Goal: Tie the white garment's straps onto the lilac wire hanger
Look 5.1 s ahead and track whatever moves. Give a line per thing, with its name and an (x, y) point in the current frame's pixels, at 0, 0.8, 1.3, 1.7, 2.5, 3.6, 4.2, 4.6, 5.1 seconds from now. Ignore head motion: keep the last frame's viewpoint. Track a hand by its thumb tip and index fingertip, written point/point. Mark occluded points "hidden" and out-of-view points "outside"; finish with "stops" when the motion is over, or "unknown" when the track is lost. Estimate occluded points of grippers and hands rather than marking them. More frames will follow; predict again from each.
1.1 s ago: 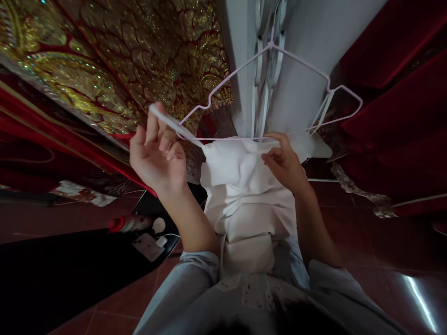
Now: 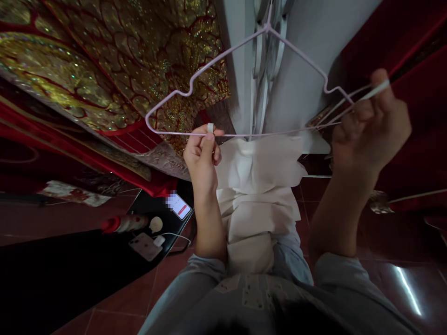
lilac wire hanger: (258, 91) (283, 86) (283, 86) (283, 89) (266, 92) (269, 91) (270, 91) (268, 90) (258, 90)
left hand: (212, 124)/(212, 130) (194, 145)/(190, 142) (193, 131)/(179, 121) unknown
right hand: (371, 99)/(363, 82) (294, 128)/(293, 130) (295, 128)/(295, 132) (286, 134)/(288, 136) (346, 111)/(364, 104) (270, 148)/(270, 135) (271, 147)/(272, 136) (271, 148)/(271, 134) (305, 125)/(303, 119)

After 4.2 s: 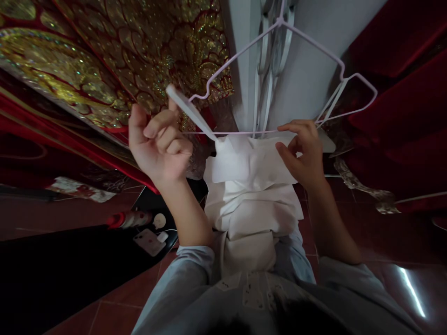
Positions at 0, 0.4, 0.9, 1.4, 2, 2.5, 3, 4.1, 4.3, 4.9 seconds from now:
lilac wire hanger: (275, 87) (273, 86) (263, 86) (264, 87) (287, 83) (281, 85) (278, 83) (274, 86) stops
left hand: (128, 99)/(143, 95) (174, 128)/(185, 142) (184, 112)/(200, 128) (189, 114)/(202, 130) (179, 140)/(183, 140) (195, 89)/(196, 113) (172, 115)/(189, 136) (167, 121)/(183, 129) (215, 128)/(217, 141) (163, 107)/(177, 102)
right hand: (275, 145)/(276, 133) (275, 145)/(275, 131) (310, 122)/(309, 116) (393, 101)/(389, 91) (307, 117)/(299, 129) (295, 121)/(294, 135) (334, 115)/(338, 105) (264, 158)/(263, 134) (264, 158)/(264, 133) (266, 156)/(267, 131)

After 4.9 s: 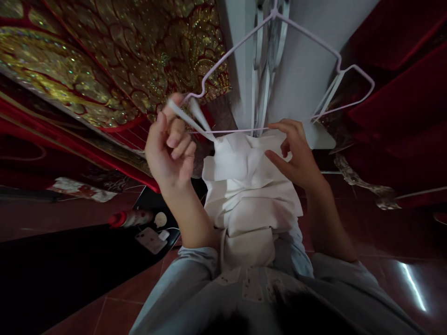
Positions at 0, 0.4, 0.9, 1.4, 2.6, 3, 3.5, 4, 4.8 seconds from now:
left hand: (158, 106)/(172, 101) (170, 117)/(189, 129) (166, 118)/(190, 134) (168, 110)/(192, 134) (163, 106)/(175, 108) (153, 105)/(177, 133) (150, 104)/(173, 129) (163, 114)/(180, 119) (177, 128)/(192, 130)
right hand: (264, 153)/(264, 129) (267, 153)/(264, 131) (328, 96)/(327, 89) (306, 120)/(310, 104) (286, 132)/(289, 131) (358, 108)/(362, 106) (327, 95)/(338, 83) (266, 152)/(267, 130) (269, 149)/(270, 127)

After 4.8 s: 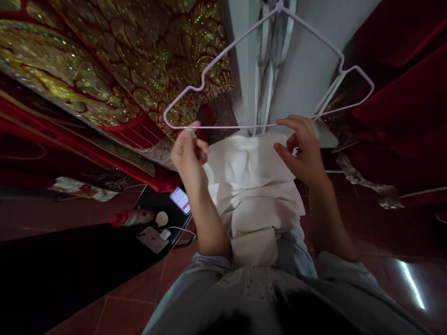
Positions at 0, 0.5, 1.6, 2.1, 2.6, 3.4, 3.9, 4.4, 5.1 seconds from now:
lilac wire hanger: (274, 77) (272, 80) (289, 74) (287, 77) (283, 77) (269, 78) (265, 76) (272, 77) (276, 81)
left hand: (180, 127)/(195, 128) (187, 116)/(204, 135) (171, 115)/(161, 109) (177, 117)/(167, 110) (187, 92)/(177, 93) (155, 103)/(175, 124) (159, 105)/(174, 124) (164, 104)/(180, 126) unknown
right hand: (273, 148)/(274, 126) (318, 110)/(319, 107) (309, 119)/(310, 122) (304, 126)/(303, 124) (300, 128)/(299, 127) (357, 101)/(385, 79) (388, 97)/(421, 84) (355, 110)/(383, 65) (260, 153)/(269, 129)

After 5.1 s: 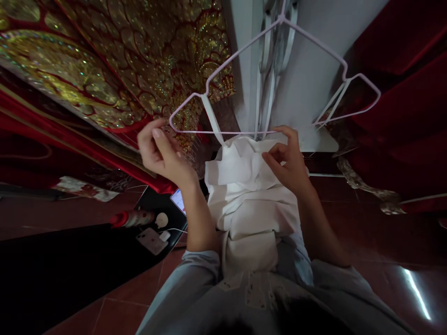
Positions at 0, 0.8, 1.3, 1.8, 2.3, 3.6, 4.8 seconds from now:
lilac wire hanger: (278, 86) (272, 86) (267, 87) (287, 84) (294, 84) (271, 87) (270, 84)
right hand: (261, 156)/(270, 132) (259, 156)/(268, 131) (318, 110)/(317, 109) (329, 137)/(327, 126) (291, 134)/(290, 135) (373, 136)/(379, 117) (270, 144)/(279, 134)

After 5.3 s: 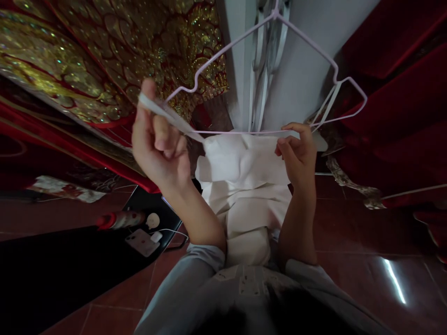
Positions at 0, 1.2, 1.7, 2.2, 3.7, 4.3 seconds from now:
lilac wire hanger: (270, 85) (267, 83) (280, 82) (276, 83) (267, 83) (269, 84)
left hand: (136, 99)/(154, 88) (158, 115)/(193, 134) (151, 141)/(144, 124) unknown
right hand: (277, 137)/(280, 134) (336, 128)/(338, 120) (301, 122)/(298, 132) (292, 128)/(291, 132) (361, 106)/(367, 97) (344, 102)/(333, 90)

